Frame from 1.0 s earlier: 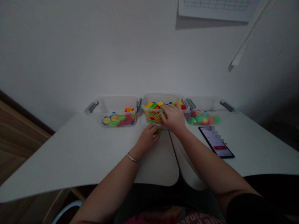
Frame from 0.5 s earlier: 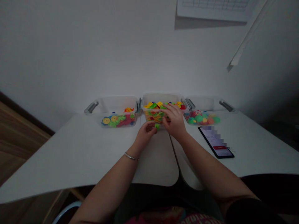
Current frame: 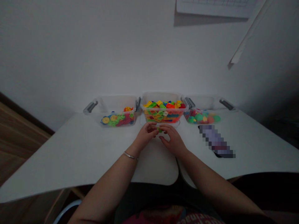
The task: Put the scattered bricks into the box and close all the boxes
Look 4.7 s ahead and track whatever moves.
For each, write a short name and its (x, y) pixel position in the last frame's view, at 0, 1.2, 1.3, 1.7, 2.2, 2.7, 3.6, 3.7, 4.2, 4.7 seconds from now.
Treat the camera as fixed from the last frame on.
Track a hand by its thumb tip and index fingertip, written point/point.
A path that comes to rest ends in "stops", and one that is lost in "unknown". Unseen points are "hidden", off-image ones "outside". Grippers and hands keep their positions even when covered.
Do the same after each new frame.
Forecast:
clear box of toy bricks: (164, 109) (164, 109) (164, 109) (164, 109) (161, 110) (162, 110) (176, 128) (173, 130) (167, 134) (163, 136)
left hand: (160, 131)/(156, 125) (154, 133)/(157, 132) (154, 133)/(158, 132) (154, 132)/(157, 131) (153, 131)/(156, 129) (151, 129)/(153, 125) (138, 120)/(141, 116) (139, 124)/(142, 120) (152, 140)/(154, 133) (172, 158)/(168, 152)
right hand: (161, 136)/(158, 129) (175, 107)/(173, 107) (173, 109)/(172, 107) (169, 113)/(171, 104) (173, 114)/(173, 109) (174, 114)/(174, 112) (191, 140)/(193, 140) (189, 143)/(190, 143) (178, 147)/(179, 147) (179, 152)/(181, 154)

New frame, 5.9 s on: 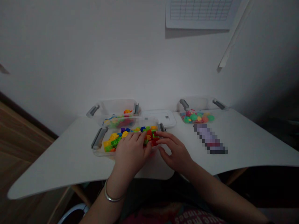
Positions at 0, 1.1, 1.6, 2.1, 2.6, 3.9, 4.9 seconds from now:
clear box of toy bricks: (128, 135) (128, 134) (127, 134) (127, 134) (127, 134) (147, 157) (147, 157)
white lid with gray handle: (157, 116) (157, 117) (157, 117) (157, 115) (157, 110) (149, 128) (152, 120)
left hand: (150, 142)/(147, 137) (147, 139)/(147, 132) (147, 140)/(149, 132) (147, 140)/(148, 133) (152, 144)/(152, 139) (119, 138)/(120, 133) (115, 140)/(108, 126)
right hand: (159, 148)/(154, 144) (171, 127)/(169, 127) (170, 127)/(168, 127) (171, 124)/(169, 124) (174, 117)/(173, 116) (181, 142)/(180, 141) (188, 124)/(197, 122)

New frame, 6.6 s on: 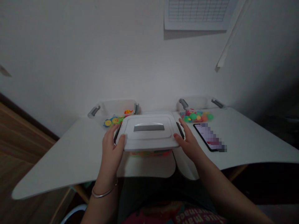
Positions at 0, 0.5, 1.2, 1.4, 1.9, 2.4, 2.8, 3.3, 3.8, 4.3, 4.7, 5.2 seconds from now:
clear box of toy bricks: (149, 154) (150, 154) (150, 155) (150, 155) (150, 156) (152, 155) (117, 158) (113, 159) stops
white lid with gray handle: (149, 130) (149, 130) (150, 131) (150, 131) (151, 131) (146, 131) (126, 133) (124, 134) stops
white lid with gray handle: (158, 113) (158, 113) (158, 113) (158, 113) (158, 113) (158, 113) (158, 113) (158, 113) (157, 120) (162, 121) (161, 110) hidden
white lid with gray handle: hidden hidden hidden hidden hidden hidden hidden hidden hidden (165, 123) (167, 113) (148, 132)
left hand: (124, 135)/(120, 126) (121, 136)/(118, 125) (124, 137)/(123, 125) (124, 137)/(123, 124) (129, 137)/(126, 125) (141, 138)/(141, 128) (153, 140)/(151, 132) (150, 141)/(150, 133) (150, 141)/(151, 133) (150, 141)/(151, 133) (147, 142)/(151, 133) (149, 145)/(149, 130)
right hand: (174, 134)/(177, 120) (175, 133)/(177, 121) (178, 134)/(177, 120) (177, 135)/(175, 120) (176, 134)/(174, 122) (175, 132)/(171, 123) (161, 137)/(155, 127) (174, 128)/(171, 126) (173, 131)/(173, 132) (182, 122)/(183, 124) (191, 119)/(192, 121) (167, 136)/(170, 137)

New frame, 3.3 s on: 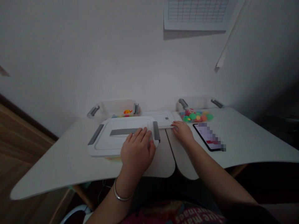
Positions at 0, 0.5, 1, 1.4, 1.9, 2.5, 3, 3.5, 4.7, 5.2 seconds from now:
clear box of toy bricks: (115, 159) (115, 159) (115, 159) (115, 159) (115, 159) (115, 159) (133, 156) (156, 147) (161, 126) (160, 121)
white lid with gray handle: (125, 134) (125, 134) (125, 134) (125, 134) (125, 134) (125, 134) (133, 150) (156, 141) (161, 120) (160, 115)
white lid with gray handle: (158, 118) (159, 120) (165, 120) (167, 110) (147, 119) (127, 126) (130, 127) (157, 121) (162, 106) (161, 103)
white lid with gray handle: hidden hidden (165, 123) (168, 113) (149, 132) (128, 142) (132, 145) (156, 137) (162, 117) (161, 113)
left hand: (151, 141)/(151, 132) (150, 141)/(152, 133) (151, 140)/(152, 133) (148, 142)/(152, 133) (150, 145)/(150, 130) (146, 145)/(148, 131) (105, 138)/(108, 131) (142, 140)/(139, 130) (151, 123)/(150, 113) (151, 119)/(150, 109)
right hand: (174, 128)/(171, 126) (173, 131)/(174, 132) (182, 122)/(183, 124) (192, 119)/(192, 121) (168, 135)/(171, 137) (151, 149)/(152, 149) (153, 149)/(157, 149) (181, 133)/(181, 131) (167, 120)/(168, 111) (165, 115)/(167, 107)

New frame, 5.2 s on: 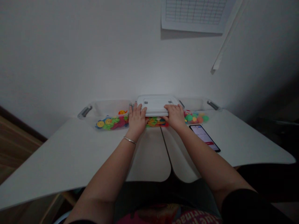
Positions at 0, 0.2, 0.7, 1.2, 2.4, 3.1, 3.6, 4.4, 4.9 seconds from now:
clear box of colorful buttons: (110, 116) (110, 116) (109, 115) (106, 127) (147, 136) (149, 134) (153, 132) (153, 151) (153, 151)
white lid with gray handle: (157, 103) (158, 104) (158, 102) (158, 102) (157, 102) (156, 102) (156, 100) (157, 112) (154, 130)
white lid with gray handle: (157, 113) (158, 114) (157, 103) stops
left hand: (147, 120)/(146, 109) (145, 120)/(143, 106) (128, 116)/(126, 115) (126, 131)/(123, 135) (175, 153)/(179, 141) (151, 141)/(153, 138) (158, 146)/(161, 141) (130, 133)/(116, 114) (127, 135)/(127, 129)
right hand: (162, 115)/(164, 108) (162, 115)/(164, 108) (162, 115)/(165, 109) (162, 115)/(165, 108) (169, 109)/(167, 111) (170, 109)/(167, 110) (169, 107)/(166, 103) (181, 126)/(180, 128) (180, 142)/(179, 143)

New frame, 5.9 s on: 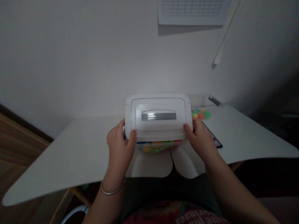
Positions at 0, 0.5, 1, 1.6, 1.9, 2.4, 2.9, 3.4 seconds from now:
white lid with gray handle: (158, 117) (157, 126) (157, 127) (158, 132) (158, 132) (157, 128) stops
left hand: (133, 130)/(126, 119) (131, 133)/(129, 127) (132, 132)/(128, 129) (130, 134)/(128, 133) (129, 135)/(129, 131) (132, 131)/(134, 123) (130, 133)/(128, 121) (137, 132)/(134, 119)
right hand: (185, 124)/(187, 121) (185, 129)/(183, 127) (183, 130)/(184, 131) (185, 132)/(185, 132) (184, 132)/(184, 123) (181, 128)/(181, 119) stops

